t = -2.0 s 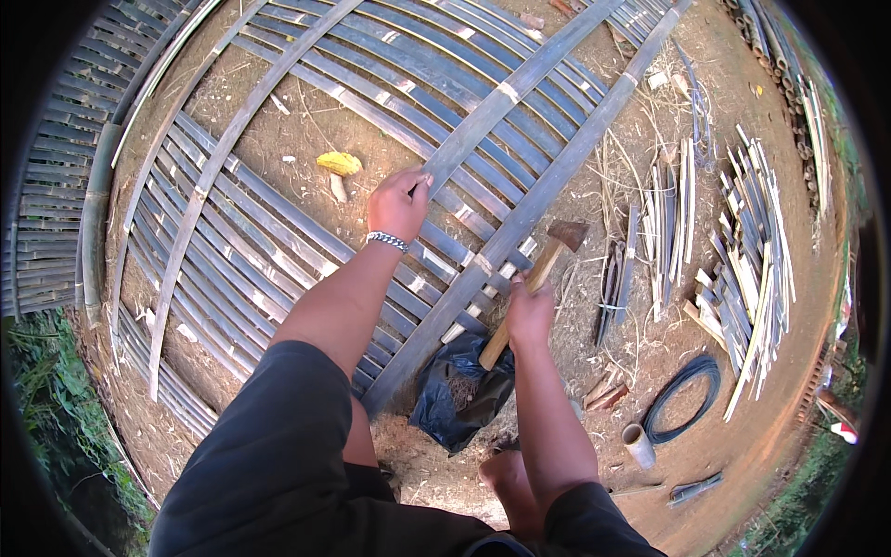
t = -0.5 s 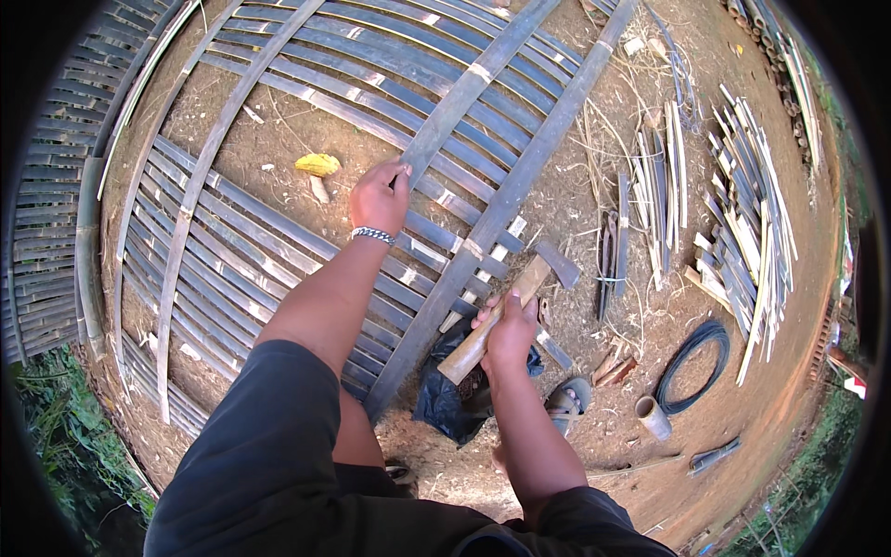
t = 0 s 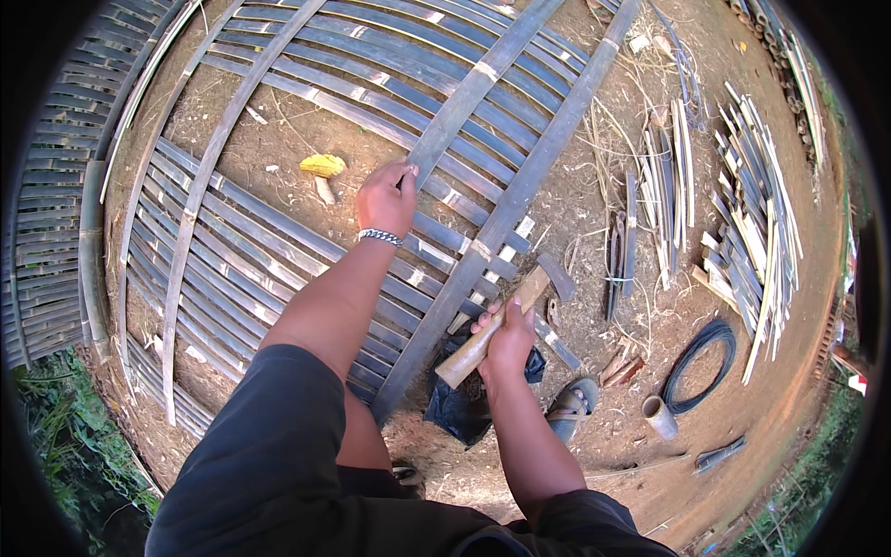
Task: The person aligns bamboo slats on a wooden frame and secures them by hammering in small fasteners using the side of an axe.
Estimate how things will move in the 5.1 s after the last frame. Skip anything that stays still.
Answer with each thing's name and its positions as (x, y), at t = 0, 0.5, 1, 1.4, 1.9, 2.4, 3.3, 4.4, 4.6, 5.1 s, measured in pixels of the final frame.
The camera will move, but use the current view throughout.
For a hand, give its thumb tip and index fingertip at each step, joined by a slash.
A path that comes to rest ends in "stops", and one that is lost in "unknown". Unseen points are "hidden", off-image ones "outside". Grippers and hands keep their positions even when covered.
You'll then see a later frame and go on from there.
axe with wooden handle: (521, 295) (516, 292) (525, 314) (518, 307) (529, 308) (529, 295) (455, 227) (449, 224) (455, 227) (532, 310)
right hand: (512, 295)/(507, 299) (509, 291)/(506, 293) (508, 325)/(514, 322) (504, 321)/(508, 321) (513, 317)/(520, 312) (511, 311)/(522, 295) (503, 254)/(471, 225) (499, 249)/(466, 221) (504, 253)/(473, 223) (517, 329)/(534, 301)

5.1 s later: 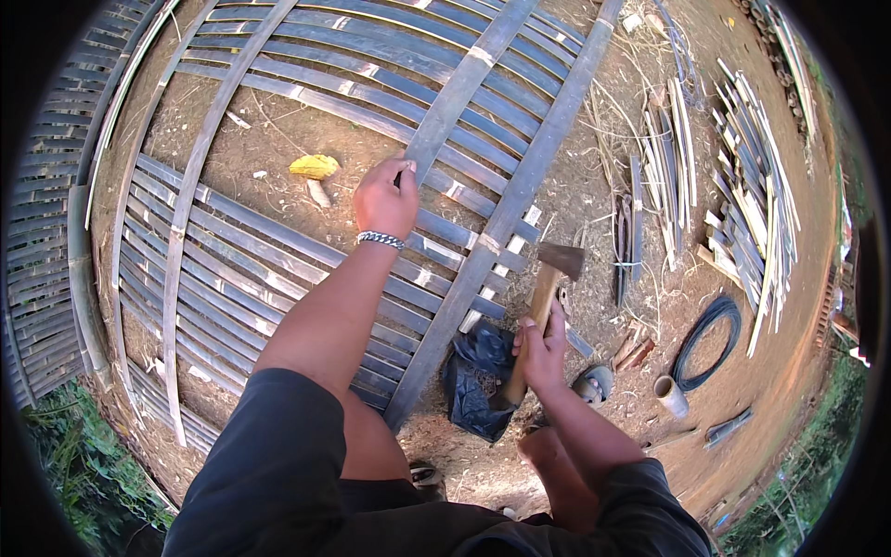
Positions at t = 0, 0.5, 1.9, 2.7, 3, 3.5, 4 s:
axe with wooden handle: (543, 301) (529, 296) (449, 189) (451, 187) (440, 187) (457, 178) (444, 188)
right hand: (529, 321)/(544, 291) (518, 305)/(521, 295) (448, 230)/(459, 180) (455, 236)/(464, 185) (453, 233)/(455, 191) (457, 225)/(465, 175) (457, 233)/(461, 195)

